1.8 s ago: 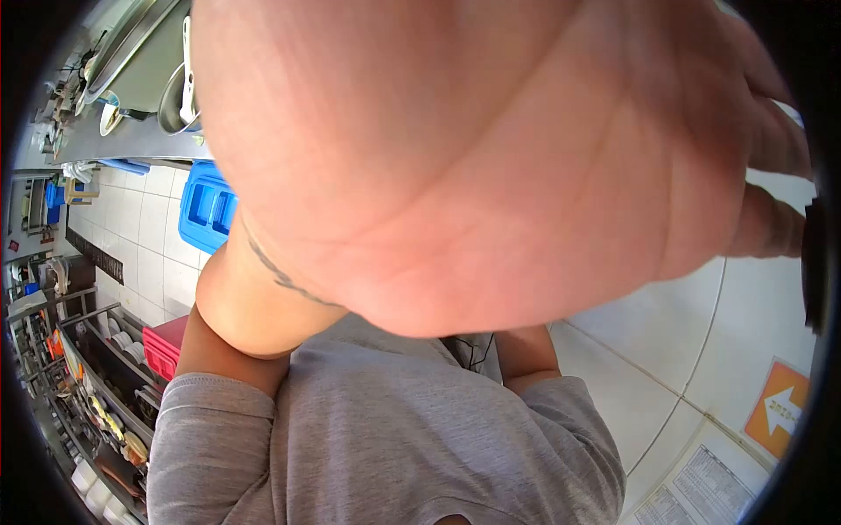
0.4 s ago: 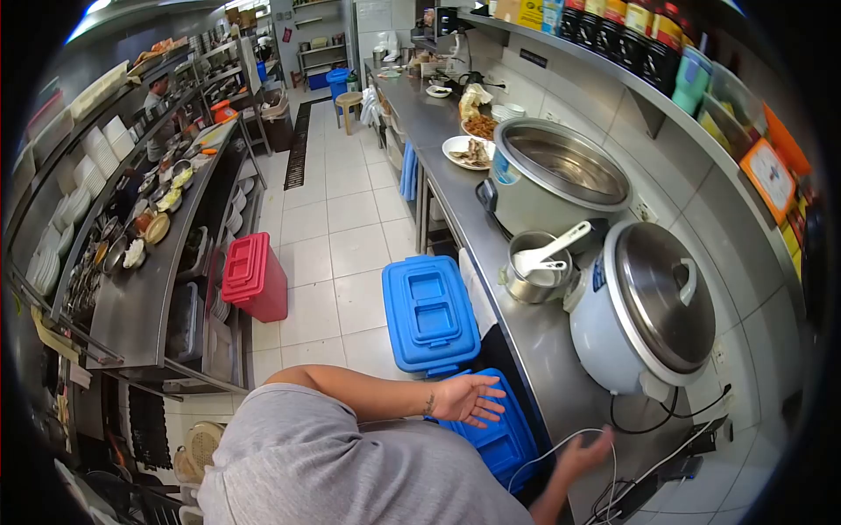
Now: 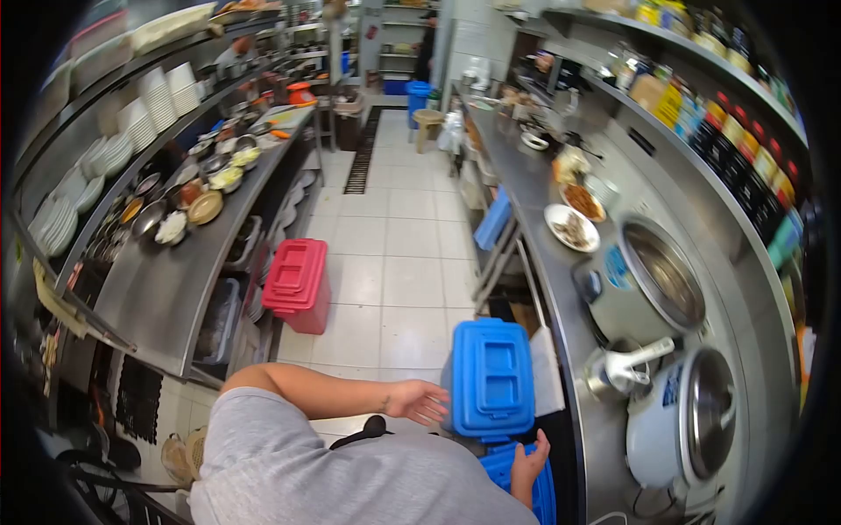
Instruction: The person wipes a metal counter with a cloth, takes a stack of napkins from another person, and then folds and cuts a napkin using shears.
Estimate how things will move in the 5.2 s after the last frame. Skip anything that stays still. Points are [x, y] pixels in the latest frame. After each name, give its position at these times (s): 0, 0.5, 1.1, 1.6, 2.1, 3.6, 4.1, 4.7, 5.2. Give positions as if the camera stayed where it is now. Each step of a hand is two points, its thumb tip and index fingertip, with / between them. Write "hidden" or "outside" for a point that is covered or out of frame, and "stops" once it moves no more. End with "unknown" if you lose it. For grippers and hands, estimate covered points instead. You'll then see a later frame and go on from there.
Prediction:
left hand: [447, 387]/[450, 399] [273, 341]/[286, 341] [309, 234]/[318, 236] [310, 313]/[308, 319] [327, 180]/[325, 181] [417, 39]/[416, 37] [394, 131]/[391, 132] [455, 77]/[453, 75] [436, 110]/[434, 110]
right hand: [519, 445]/[539, 429] [404, 374]/[404, 364] [435, 305]/[435, 304] [438, 273]/[440, 276] [453, 214]/[453, 214] [448, 168]/[450, 173] [440, 80]/[441, 80] [472, 185]/[476, 190] [456, 127]/[458, 127]

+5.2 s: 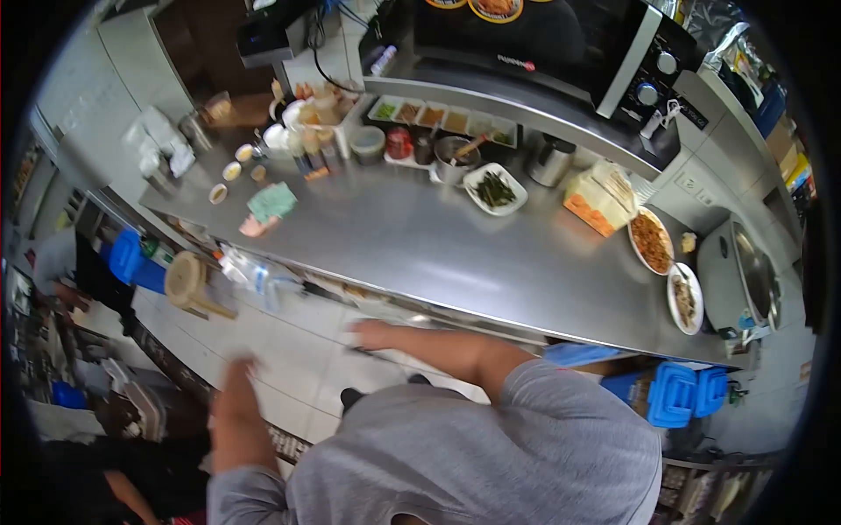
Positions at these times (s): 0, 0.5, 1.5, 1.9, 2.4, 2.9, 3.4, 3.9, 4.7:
green and pink cleaning cloth: [269, 206] [269, 206] [238, 193] [277, 193] [280, 210] [292, 209] stops
left hand: [243, 333]/[236, 333] [277, 466]/[276, 467] [157, 244]/[166, 241] [157, 222]/[166, 223] [159, 216]/[167, 217] [63, 181]/[66, 159] [160, 166]/[166, 140] [225, 241]/[231, 225] [229, 237]/[237, 221]
right hand: [365, 346]/[357, 333] [257, 332]/[254, 326] [225, 208]/[230, 189] [262, 198]/[266, 182] [265, 210]/[269, 193] [66, 197]/[67, 169] [162, 159]/[184, 130] [254, 238]/[262, 221] [257, 237]/[263, 224]

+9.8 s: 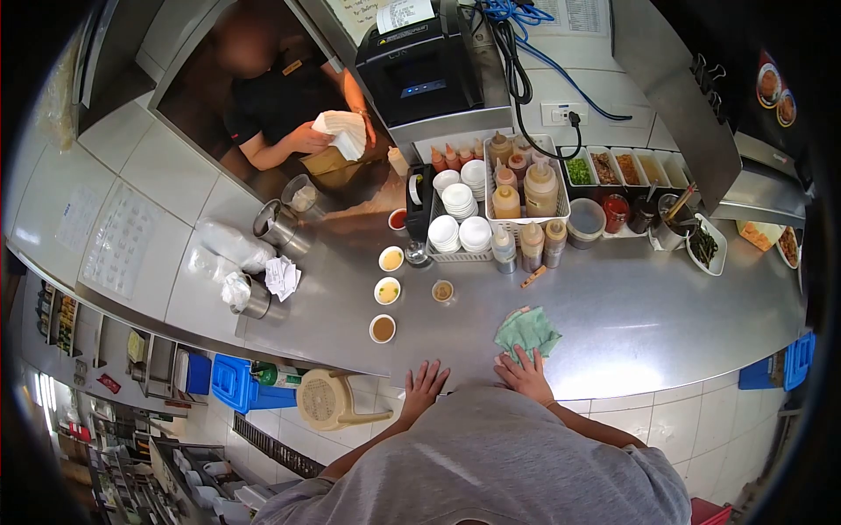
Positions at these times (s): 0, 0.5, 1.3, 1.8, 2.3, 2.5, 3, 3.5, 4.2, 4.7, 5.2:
right hand: [497, 383]/[499, 365] [498, 384]/[499, 365] [498, 383]/[499, 365] [497, 385]/[498, 366] [517, 395]/[511, 379] [537, 435]/[538, 420] [584, 496]/[591, 495] [563, 423]/[564, 414] [355, 381]/[352, 373] [300, 285]/[298, 272] [318, 271]/[337, 263]

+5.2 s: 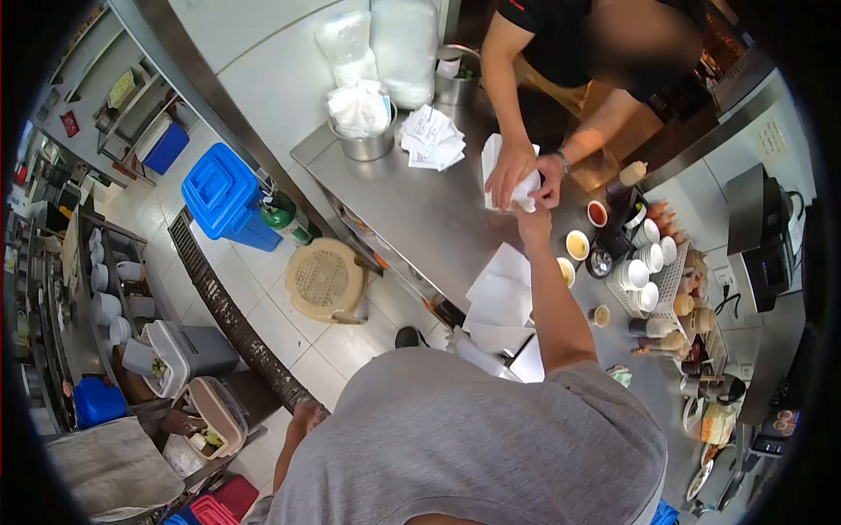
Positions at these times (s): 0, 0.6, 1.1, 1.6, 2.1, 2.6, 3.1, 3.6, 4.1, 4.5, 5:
stack of white napkins: [510, 175] [510, 175] [510, 175] [510, 175] [510, 175] [510, 175] [510, 175] [474, 212] [470, 203] [630, 443] [670, 428]
white paper napkin: [501, 291] [484, 307] [470, 290] [466, 282] [441, 337] [576, 459] [572, 451] [570, 460] [578, 480] outside outside
white paper napkin: [528, 360] [528, 360] [528, 360] [469, 358] [440, 359] [580, 467] [585, 469] [585, 474] [588, 492] outside outside
left hand: [319, 402]/[320, 401] [444, 318]/[448, 308] [341, 372]/[337, 373] [467, 347]/[465, 339] [430, 325]/[438, 318] [448, 376]/[438, 365] [485, 337]/[483, 324] [479, 209]/[463, 199] [472, 224]/[458, 217] [621, 463]/[636, 441] [672, 449]/[671, 436]
right hand: [517, 193]/[529, 198] [480, 296]/[500, 260] [466, 270]/[468, 255] [466, 267]/[460, 246] [454, 323]/[463, 307] [584, 461]/[596, 450] [586, 454]/[596, 444] [578, 463]/[589, 455] [585, 486]/[596, 481] outside outside

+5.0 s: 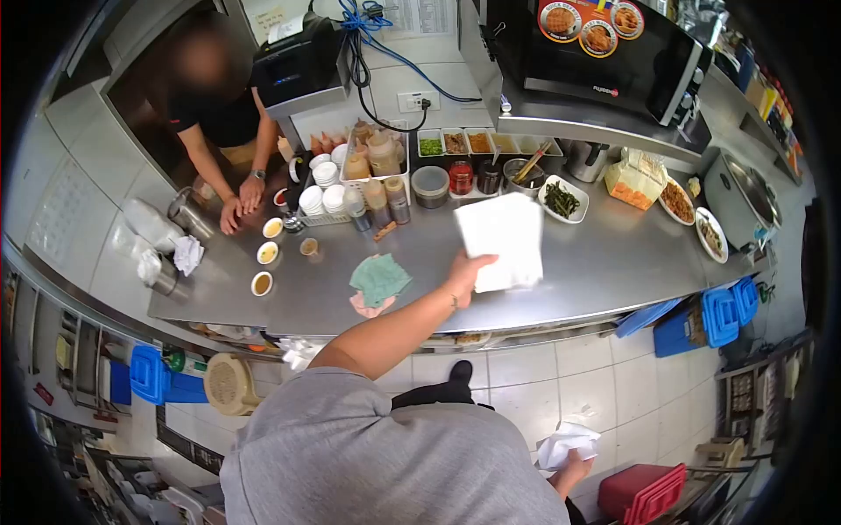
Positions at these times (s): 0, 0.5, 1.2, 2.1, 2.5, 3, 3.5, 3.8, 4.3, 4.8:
stack of white napkins: [502, 241] [472, 225] stops
white paper napkin: [566, 446] [596, 290] [567, 232] [551, 270] [584, 263] [566, 267] [575, 257] [592, 240] [592, 240] hidden
white paper napkin: [569, 449] [601, 287] [599, 236] [629, 219] [629, 219] [620, 215] [622, 212] [630, 218] [588, 249] [569, 259]
left hand: [494, 253]/[491, 245] [661, 266]/[693, 246] [572, 225]/[568, 227] [563, 282]/[558, 270] [551, 260]/[545, 253] [579, 277]/[576, 251] [603, 266]/[590, 234] [636, 247]/[608, 208] [540, 248]/[535, 244] [518, 260]/[508, 264]
right hand: [572, 446]/[588, 438] [601, 298]/[608, 287] [585, 226]/[575, 220] [586, 284]/[579, 257] [614, 237]/[611, 239] [623, 235]/[622, 231] [617, 221]/[618, 222] [617, 220]/[613, 219] [608, 239]/[601, 232] [592, 247]/[592, 236]

